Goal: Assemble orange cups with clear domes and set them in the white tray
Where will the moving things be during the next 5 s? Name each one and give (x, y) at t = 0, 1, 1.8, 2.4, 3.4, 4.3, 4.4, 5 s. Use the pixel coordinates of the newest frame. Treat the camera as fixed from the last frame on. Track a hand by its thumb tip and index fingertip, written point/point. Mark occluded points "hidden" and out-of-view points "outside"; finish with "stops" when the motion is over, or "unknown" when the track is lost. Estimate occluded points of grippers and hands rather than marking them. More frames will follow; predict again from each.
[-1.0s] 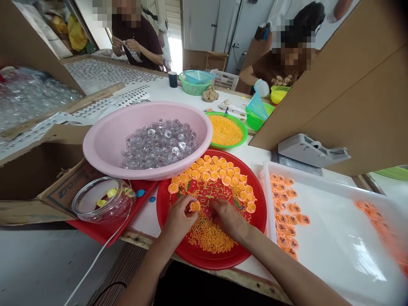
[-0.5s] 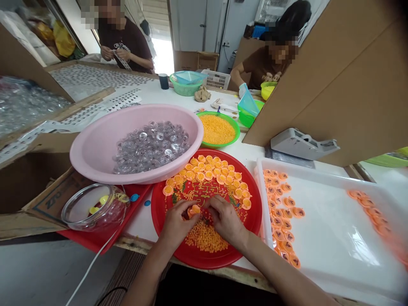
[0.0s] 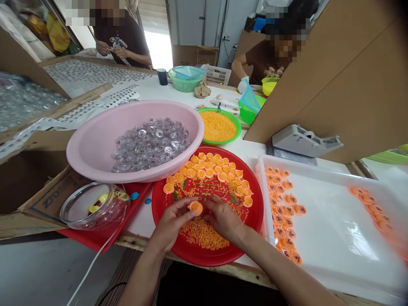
orange plastic cup: (196, 207) (215, 217) (219, 220) (222, 218) (223, 220) (222, 214) stops
left hand: (198, 211)/(199, 200) (218, 221)/(217, 209) (227, 229)/(230, 215) (223, 225)/(226, 210) (227, 227)/(223, 215) (221, 212)/(217, 215) stops
right hand: (210, 214)/(199, 209) (226, 218)/(226, 212) (226, 220)/(225, 218) (227, 223)/(225, 222) (233, 224)/(229, 225) (226, 229)/(215, 221) (226, 229)/(218, 219) (227, 226)/(224, 211)

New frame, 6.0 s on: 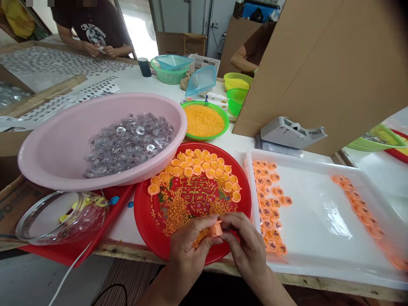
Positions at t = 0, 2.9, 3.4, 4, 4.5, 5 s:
left hand: (217, 236)/(219, 221) (211, 228)/(214, 225) unknown

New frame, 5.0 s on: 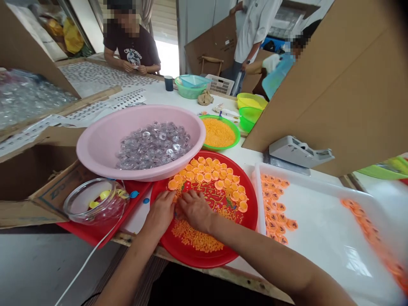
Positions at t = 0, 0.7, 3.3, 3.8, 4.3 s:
left hand: (172, 201)/(179, 195) (187, 245)/(193, 217) unknown
right hand: (185, 212)/(182, 207) (216, 227)/(218, 205) (197, 166)/(196, 157) (194, 182)/(193, 171) (212, 180)/(205, 173)

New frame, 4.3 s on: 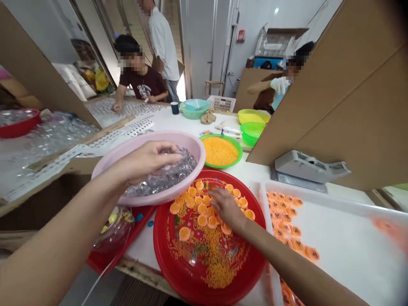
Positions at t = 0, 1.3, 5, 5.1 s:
handful of clear plastic domes: hidden (209, 236) hidden (208, 227)
right hand: (215, 202)/(208, 194) (222, 246)/(219, 249) unknown

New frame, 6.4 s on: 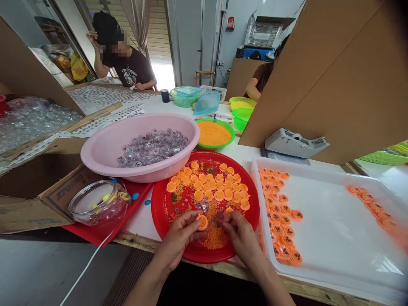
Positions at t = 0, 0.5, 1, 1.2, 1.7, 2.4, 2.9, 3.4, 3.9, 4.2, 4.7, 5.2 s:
orange plastic cup: (201, 222) (210, 232) (210, 233) (211, 233) (206, 226) (207, 226) (215, 221) (307, 243) (302, 239) stops
orange plastic cup: (229, 212) (229, 212) (229, 212) (229, 212) (229, 212) (229, 212) (229, 212) (229, 212) (219, 214) (212, 216) (202, 215) (198, 217)
clear plastic dome: (220, 219) (211, 229) (210, 232) (211, 232) (206, 228) (208, 228) (216, 224) (307, 242) (302, 238) stops
left hand: (204, 220)/(203, 213) (211, 227)/(214, 221) (210, 228)/(214, 222) (211, 229)/(216, 225) (209, 232)/(209, 219) (208, 234)/(207, 221) (216, 226)/(211, 215) (205, 210)/(206, 203) (199, 219)/(204, 213) (206, 212)/(210, 206) (201, 210)/(202, 208) (196, 211)/(200, 206)
right hand: (226, 223)/(226, 227) (211, 225)/(214, 229) (213, 226)/(214, 230) (214, 225)/(215, 229) (212, 230)/(212, 231) (213, 231)/(213, 229) (218, 229)/(217, 220) (306, 234)/(306, 237) (230, 213)/(226, 210) (213, 219)/(212, 210) (212, 219)/(205, 218) (229, 214)/(224, 216)

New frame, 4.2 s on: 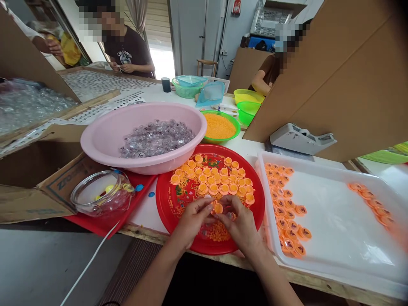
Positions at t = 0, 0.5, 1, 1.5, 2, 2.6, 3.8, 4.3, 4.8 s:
orange plastic cup: (218, 208) (208, 208) (205, 210) (203, 213) (203, 213) (203, 214) (212, 214) (217, 215) (221, 216)
left hand: (214, 204)/(216, 199) (209, 203)/(209, 201) (203, 204)/(206, 198) (208, 210)/(207, 204) (208, 210)/(207, 206) (208, 211)/(208, 206) (213, 216)/(210, 209) unknown
right hand: (220, 211)/(219, 202) (220, 211)/(212, 210) (235, 207)/(229, 208) (219, 208)/(215, 207) (220, 213)/(215, 210) (220, 213)/(217, 205) (226, 210)/(229, 203) unknown

